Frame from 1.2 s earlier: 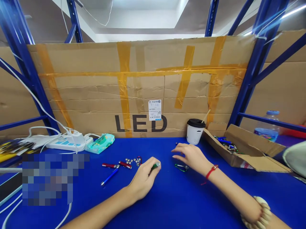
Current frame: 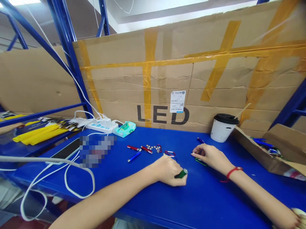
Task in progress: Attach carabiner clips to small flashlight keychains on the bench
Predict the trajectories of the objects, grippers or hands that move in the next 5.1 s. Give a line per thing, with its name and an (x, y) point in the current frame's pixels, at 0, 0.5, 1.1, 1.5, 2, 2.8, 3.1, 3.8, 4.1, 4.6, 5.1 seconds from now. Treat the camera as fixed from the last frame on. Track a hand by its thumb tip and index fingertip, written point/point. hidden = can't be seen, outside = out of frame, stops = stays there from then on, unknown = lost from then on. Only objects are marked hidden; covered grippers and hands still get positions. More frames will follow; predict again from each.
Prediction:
green mini flashlight: (181, 174) (179, 168) (176, 167) (176, 167) (178, 166) (180, 168) (178, 163) (178, 161) (178, 162) (179, 162) (179, 160)
silver button battery: (192, 155) (186, 147) (182, 164) hidden hidden hidden hidden hidden hidden hidden hidden
silver button battery: hidden hidden hidden (214, 154) (207, 152) (198, 149) (187, 152) (186, 157) hidden hidden hidden
silver button battery: hidden hidden hidden hidden hidden hidden hidden hidden hidden (215, 157) (207, 154)
left hand: (184, 174)/(174, 176) (182, 165)/(174, 170) (179, 166)/(171, 170) (180, 167)/(172, 169) (182, 163)/(172, 169) (183, 164)/(175, 170) (182, 160)/(175, 166) (183, 161)/(176, 164) (181, 163)/(176, 164) (185, 160)/(174, 167) (185, 161)/(176, 163)
right hand: (193, 153)/(195, 155) (187, 150)/(185, 150) (183, 166)/(182, 166) (182, 168)/(182, 168) (202, 141)/(199, 141) (200, 149)/(199, 150) (187, 153)/(186, 154) (185, 159)/(186, 159) (185, 162)/(183, 161) (211, 149)/(211, 148) (209, 155)/(208, 156)

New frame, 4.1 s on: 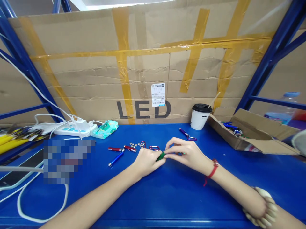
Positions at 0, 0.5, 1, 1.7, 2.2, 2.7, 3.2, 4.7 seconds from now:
green mini flashlight: (161, 156) (161, 157) (162, 154) (161, 153) (159, 151) (156, 149) (154, 148) (152, 146)
green carabiner with end cap: (182, 152) (182, 152) (182, 152) (182, 152) (182, 152) (181, 150) (170, 147) (165, 146)
silver button battery: hidden (193, 145) (187, 143) (165, 150) hidden hidden hidden hidden
left hand: (163, 157)/(159, 158) (166, 154)/(157, 162) (167, 154)/(159, 157) (165, 153)/(161, 153) (163, 150)/(161, 150) (161, 147)/(158, 150) (163, 146)/(157, 150) (163, 143)/(157, 147)
right hand: (166, 156)/(164, 155) (190, 138)/(190, 138) (189, 144)/(188, 145) (166, 150)/(166, 150) (172, 140)/(170, 141) (182, 151)/(182, 151) (166, 148)/(168, 149) (165, 147)/(168, 147)

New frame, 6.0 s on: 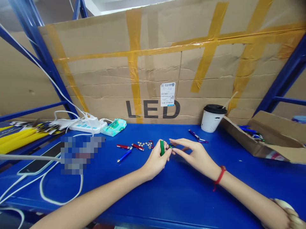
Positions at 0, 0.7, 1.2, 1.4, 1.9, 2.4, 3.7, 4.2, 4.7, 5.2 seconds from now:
green mini flashlight: (162, 148) (160, 144) (161, 146) (163, 148) (163, 146) (164, 148) (162, 148) (162, 148) (166, 156) (171, 153)
green carabiner with end cap: (171, 147) (178, 148) (172, 151) (174, 154) (179, 156) (174, 146) (172, 151) (175, 151) (178, 149) (180, 149)
left hand: (174, 147)/(167, 149) (171, 142)/(165, 147) (174, 144)/(166, 148) (175, 146)/(166, 149) (174, 145)/(166, 148) (172, 148)/(167, 150) (177, 153)/(167, 147) (178, 150)/(167, 148) (171, 144)/(171, 152) (177, 154)/(180, 154)
right hand: (175, 149)/(168, 142) (175, 150)/(170, 143) (175, 155)/(167, 149) (174, 158)/(171, 159) (175, 158)/(176, 160) (176, 152)/(174, 150) (177, 151)/(171, 148) (177, 150)/(171, 150) (178, 145)/(178, 146) (178, 150)/(180, 153)

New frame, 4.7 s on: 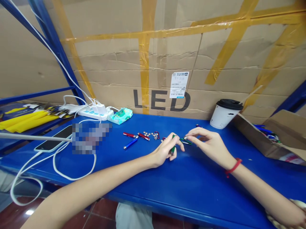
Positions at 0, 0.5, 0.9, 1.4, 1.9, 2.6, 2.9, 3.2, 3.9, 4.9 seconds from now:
green mini flashlight: (173, 146) (178, 144) (181, 149) (179, 150) (179, 144) (177, 144) (178, 149) (179, 149) (179, 147) (177, 145)
left hand: (180, 135)/(178, 144) (185, 146)/(187, 146) (184, 151)/(188, 151) (180, 151)/(182, 151) (182, 146)/(187, 142) (179, 145)/(183, 145) (178, 150)/(183, 149) (178, 149)/(185, 148) (180, 148)/(186, 145) (180, 147)/(186, 145)
right hand: (186, 137)/(186, 138) (187, 142)/(188, 145) (188, 152)/(190, 153) (182, 151)/(185, 153) (184, 143)/(193, 152) (184, 144)/(184, 143) (184, 147)/(185, 148) (186, 147)/(185, 148) (188, 145)/(186, 146) (181, 144)/(186, 155)

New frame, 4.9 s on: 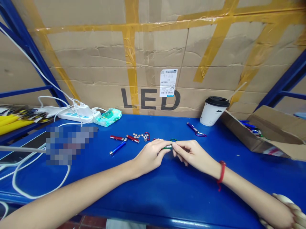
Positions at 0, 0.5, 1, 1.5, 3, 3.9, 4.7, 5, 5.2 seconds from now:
green mini flashlight: (167, 147) (165, 144) (168, 146) (169, 146) (170, 149) (171, 152) stops
left hand: (169, 149)/(176, 146) (167, 145)/(171, 144) (169, 149)/(173, 148) (169, 149)/(174, 146) (171, 152)/(175, 150) (171, 155)/(175, 153) stops
right hand: (170, 146)/(176, 157) (174, 145)/(173, 142) (176, 147)/(173, 146) (176, 146)/(175, 145) (173, 149)/(177, 148) (175, 153)/(178, 154) stops

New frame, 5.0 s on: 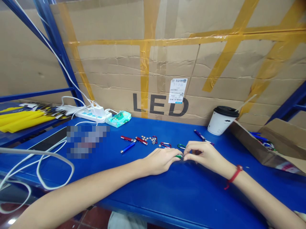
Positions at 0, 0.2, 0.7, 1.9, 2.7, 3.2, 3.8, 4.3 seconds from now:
right hand: (182, 158)/(185, 159) (182, 158)/(185, 158) (182, 157)/(185, 159) (181, 157)/(184, 161) (181, 157)/(185, 161) (181, 158)/(184, 163) (181, 158)/(185, 163) (181, 160)/(185, 165)

